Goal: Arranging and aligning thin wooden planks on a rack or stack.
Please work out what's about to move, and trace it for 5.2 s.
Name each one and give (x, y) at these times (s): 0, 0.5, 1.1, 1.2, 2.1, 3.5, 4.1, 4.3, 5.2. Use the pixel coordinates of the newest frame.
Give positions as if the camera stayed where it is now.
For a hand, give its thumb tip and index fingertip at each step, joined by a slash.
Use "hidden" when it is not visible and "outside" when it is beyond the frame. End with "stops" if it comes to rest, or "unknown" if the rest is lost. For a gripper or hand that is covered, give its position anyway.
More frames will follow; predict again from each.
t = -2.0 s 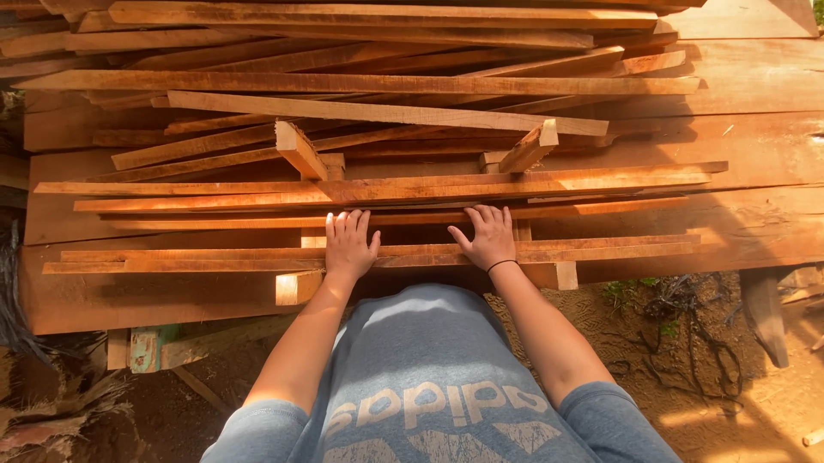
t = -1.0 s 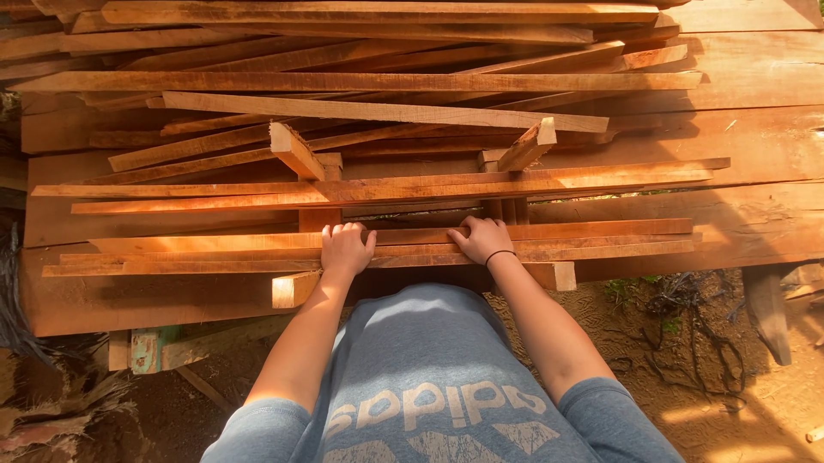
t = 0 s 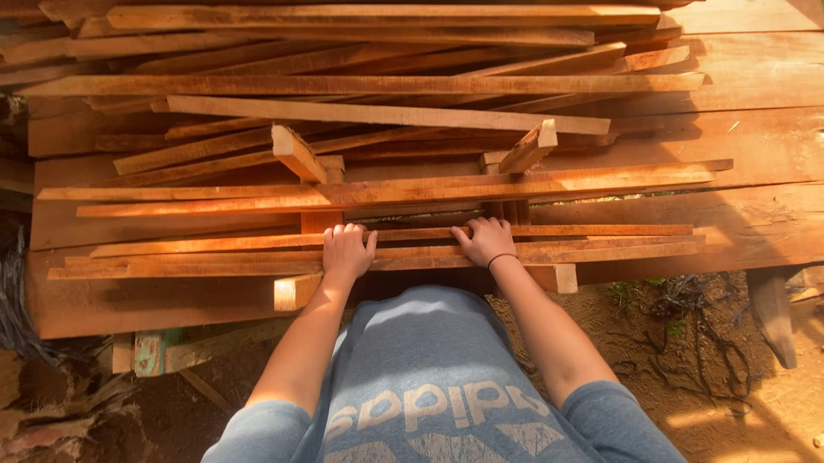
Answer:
long reddish wooden slat: (394, 234) (400, 232) (402, 250) stops
long knotted orange wooden slat: (397, 194) (397, 194) (397, 194) (397, 194) (398, 222) (396, 224) (397, 228) (396, 230) (403, 221)
left hand: (376, 236)/(361, 233) (378, 239)/(362, 222) (373, 234)/(362, 246) (373, 235)/(362, 236) (381, 237)/(358, 209) (376, 232)/(363, 219) (372, 228)/(361, 223) (373, 231)/(362, 223) (376, 232)/(365, 213)
right hand: (452, 229)/(467, 229) (458, 238)/(466, 222) (459, 232)/(468, 242) (459, 230)/(466, 234) (453, 236)/(469, 208) (457, 230)/(463, 217) (451, 227)/(468, 218) (450, 229)/(467, 220) (453, 230)/(468, 210)

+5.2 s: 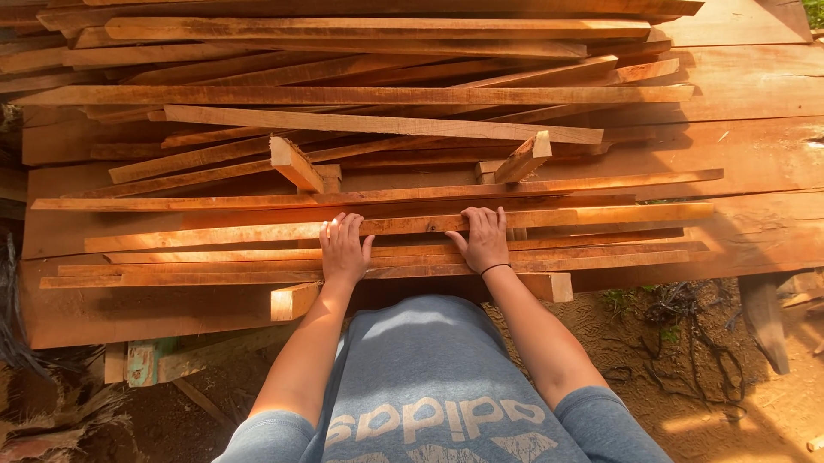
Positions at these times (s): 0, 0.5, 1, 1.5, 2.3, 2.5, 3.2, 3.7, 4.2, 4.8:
long knotted orange wooden slat: (399, 225) (398, 225) (397, 224) (399, 236) (393, 251) (393, 250) (401, 252) (396, 252) stops
left hand: (373, 236)/(361, 217) (376, 235)/(362, 222) (368, 226)/(355, 220) (364, 230)/(355, 232) (364, 248)/(360, 249) (380, 254)/(366, 245) (384, 259)/(375, 243) (392, 257)/(386, 249) (390, 260)/(379, 253) (390, 247)/(377, 256)
right hand: (450, 233)/(464, 213) (454, 233)/(459, 213) (447, 226)/(459, 215) (451, 223)/(461, 228) (448, 248)/(465, 244) (446, 257)/(455, 239) (443, 256)/(454, 240) (441, 251)/(449, 245) (442, 261)/(448, 249) (431, 259)/(445, 249)

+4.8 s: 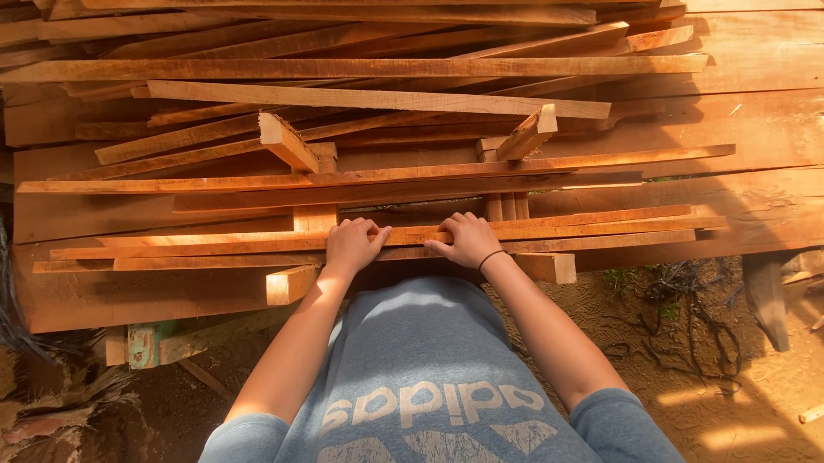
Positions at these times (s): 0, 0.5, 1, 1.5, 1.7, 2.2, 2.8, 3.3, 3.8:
extra-long bowed wooden slat: (380, 175) (380, 175) (380, 175) (381, 191) (382, 196) (383, 207) (378, 214) (377, 211) (378, 219)
left hand: (387, 230)/(374, 239) (374, 210)/(361, 192) (384, 215)/(355, 169) (382, 213)/(358, 187) (381, 213)/(357, 185) (372, 209)/(361, 205) stops
right hand: (430, 242)/(444, 232) (449, 203)/(460, 185) (442, 208)/(464, 168) (444, 206)/(461, 182) (444, 207)/(462, 180) (451, 204)/(461, 200) (448, 204)/(460, 205) stops

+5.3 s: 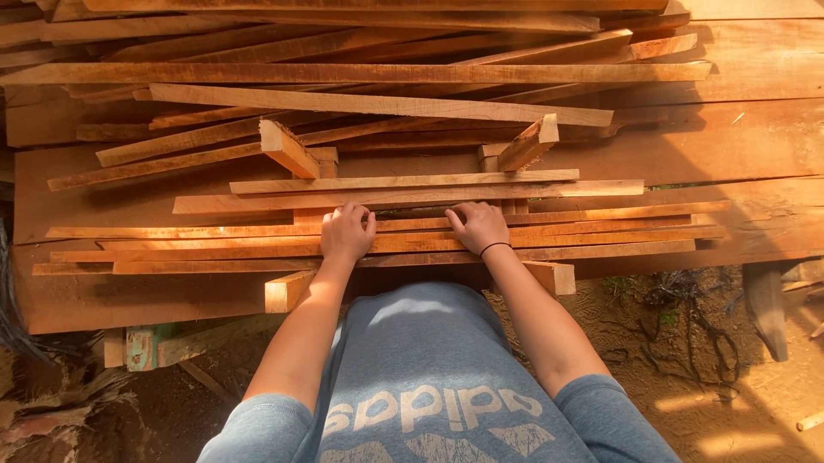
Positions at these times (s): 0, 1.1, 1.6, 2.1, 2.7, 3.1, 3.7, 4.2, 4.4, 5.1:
medium-length pale wooden slat: (409, 197) (409, 197) (409, 197) (409, 197) (411, 201) (412, 209) (411, 226) (412, 236) stops
left hand: (372, 217)/(365, 216) (373, 216)/(363, 222) (378, 218)/(364, 203) (394, 224)/(363, 180) (387, 221)/(368, 196) (387, 218)/(364, 202) (374, 211)/(365, 212) (368, 219)/(362, 236) (366, 206)/(359, 230) (376, 208)/(365, 221)
right hand: (449, 214)/(455, 213) (445, 214)/(456, 215) (447, 215)/(458, 195) (440, 217)/(460, 176) (443, 215)/(456, 190) (443, 215)/(458, 199) (448, 219)/(455, 209) (448, 231)/(456, 231) (451, 218)/(460, 227) (447, 213)/(460, 219)

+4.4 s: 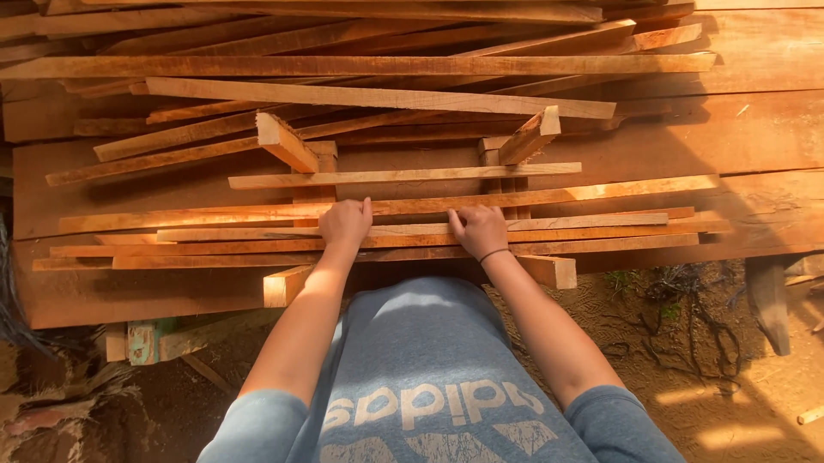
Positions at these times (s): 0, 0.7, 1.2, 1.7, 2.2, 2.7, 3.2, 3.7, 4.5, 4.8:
short pale wooden slat: (406, 175) (406, 175) (406, 175) (406, 175) (406, 175) (406, 175) (406, 175) (406, 175) (407, 205) (408, 212)
left hand: (366, 201)/(359, 225) (376, 203)/(365, 216) (375, 202)/(364, 215) (374, 201)/(362, 204) (373, 199)/(362, 208) (375, 201)/(363, 208) (369, 200)/(361, 212) (376, 198)/(365, 203) (382, 201)/(364, 194) (378, 198)/(363, 216)
right hand: (451, 212)/(460, 222) (447, 208)/(461, 213) (441, 207)/(462, 206) (448, 208)/(457, 201) (446, 201)/(455, 196) (445, 206)/(458, 205) (451, 205)/(461, 213) (453, 199)/(464, 199) (445, 201)/(461, 189) (446, 201)/(465, 205)

